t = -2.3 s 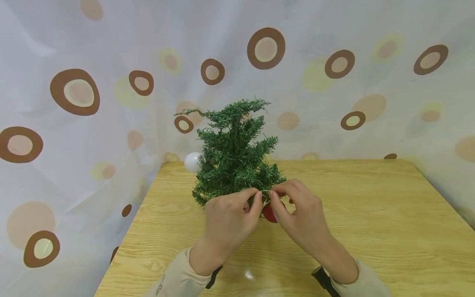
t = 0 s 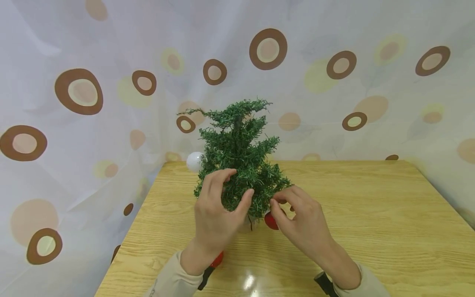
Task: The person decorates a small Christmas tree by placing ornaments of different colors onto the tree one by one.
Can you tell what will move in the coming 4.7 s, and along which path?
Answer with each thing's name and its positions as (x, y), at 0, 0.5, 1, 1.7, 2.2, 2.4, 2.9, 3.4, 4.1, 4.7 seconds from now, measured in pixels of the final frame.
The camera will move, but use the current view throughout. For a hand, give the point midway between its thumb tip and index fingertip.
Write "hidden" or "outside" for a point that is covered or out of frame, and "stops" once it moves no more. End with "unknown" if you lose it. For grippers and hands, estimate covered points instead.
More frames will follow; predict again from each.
shiny red ball ornament: (215, 258) (215, 258) (215, 258) (215, 258) (215, 258) (209, 254) (210, 255) (211, 255) (208, 259) (237, 265)
right hand: (276, 202) (276, 202) (275, 201) (230, 249) (221, 255) (220, 254) (219, 256) (220, 254) (216, 260) (228, 263)

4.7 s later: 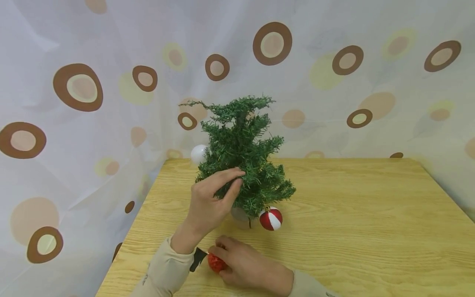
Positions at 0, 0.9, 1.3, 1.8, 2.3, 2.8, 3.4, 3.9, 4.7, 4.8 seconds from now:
red and white striped ball ornament: (271, 219) (212, 210) (197, 202) stops
shiny red ball ornament: (217, 262) (228, 255) (239, 244) (247, 237) (258, 225) (262, 214) (261, 208) (261, 207) (260, 212) (260, 213)
left hand: (248, 177) (210, 161) (204, 156) (205, 156) (203, 155) (199, 157) (250, 192) (259, 200) (254, 190) (256, 191)
right hand: (221, 257) (232, 249) (241, 239) (248, 233) (259, 221) (263, 210) (263, 206) (263, 204) (263, 211) (263, 211)

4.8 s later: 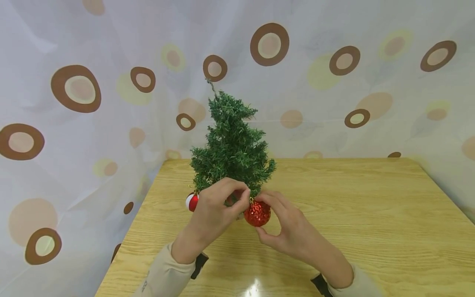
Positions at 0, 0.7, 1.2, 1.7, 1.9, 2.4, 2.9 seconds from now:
right hand: (260, 211) (259, 200) (266, 195) (267, 192) (267, 193) (267, 196) (267, 198)

